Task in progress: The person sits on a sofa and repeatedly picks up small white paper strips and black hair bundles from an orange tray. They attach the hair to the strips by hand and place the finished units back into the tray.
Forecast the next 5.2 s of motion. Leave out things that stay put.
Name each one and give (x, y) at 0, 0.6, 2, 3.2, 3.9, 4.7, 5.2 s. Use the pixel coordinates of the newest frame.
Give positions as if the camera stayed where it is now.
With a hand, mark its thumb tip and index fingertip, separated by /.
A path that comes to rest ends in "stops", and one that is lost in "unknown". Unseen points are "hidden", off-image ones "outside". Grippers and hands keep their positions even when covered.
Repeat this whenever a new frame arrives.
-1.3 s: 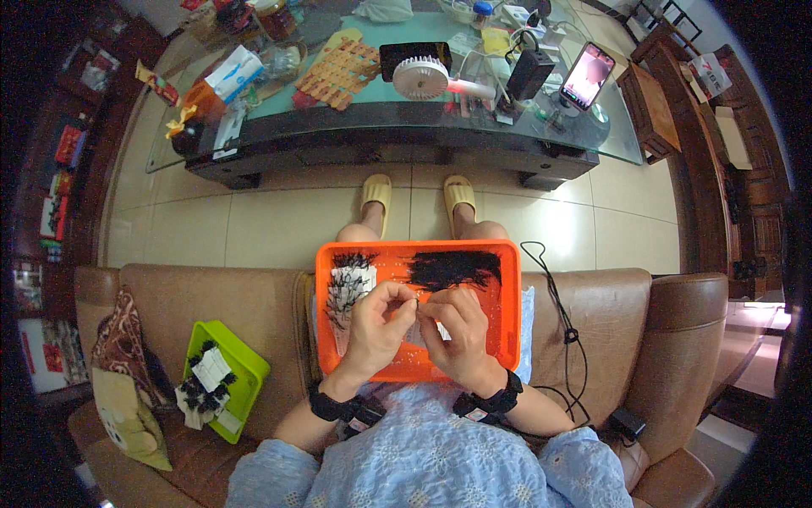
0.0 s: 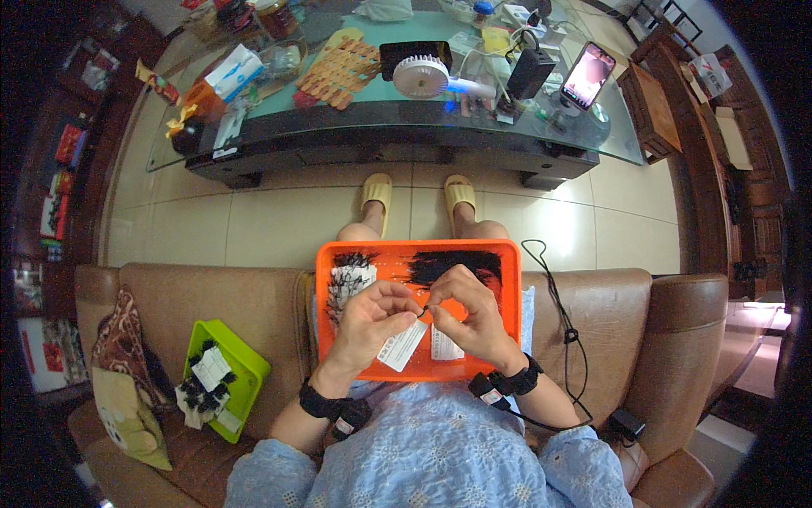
white paper tag: hidden hidden hidden (410, 326) (403, 291) stops
left hand: (411, 317)/(409, 293) (418, 321)/(410, 296) (413, 336)/(411, 316) (407, 316)/(410, 307) (393, 285)/(383, 268) (389, 288)/(382, 276) (389, 291)/(387, 284)
right hand: (434, 310)/(436, 305) (425, 320)/(428, 313) (449, 334)/(449, 318) (441, 284)/(442, 283) (420, 308)/(427, 299) stops

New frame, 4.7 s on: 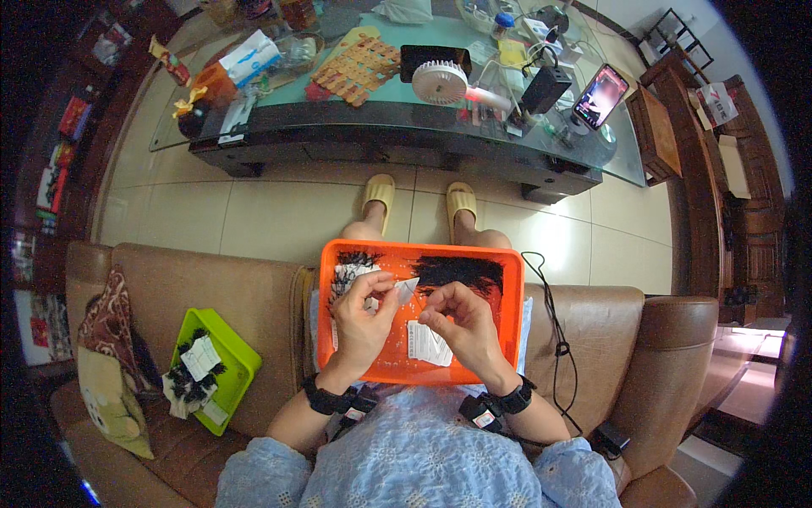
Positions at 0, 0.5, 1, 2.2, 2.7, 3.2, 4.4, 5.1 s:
white paper tag: (405, 291) (404, 291) (402, 294) (411, 306) (410, 303) (414, 315) (430, 336) (426, 336)
left hand: (393, 290)/(387, 277) (394, 293)/(392, 286) (390, 292)/(386, 284) (404, 300)/(406, 296) (403, 302)/(409, 297) (392, 301)/(399, 295) (404, 309)/(405, 308) (409, 309)/(408, 308)
right hand: (422, 314)/(430, 306) (423, 314)/(429, 305) (425, 312)/(429, 303) (421, 307)/(423, 309) (418, 309)/(422, 310) (414, 315)/(413, 311) (424, 311)/(416, 305) (421, 311)/(417, 303)

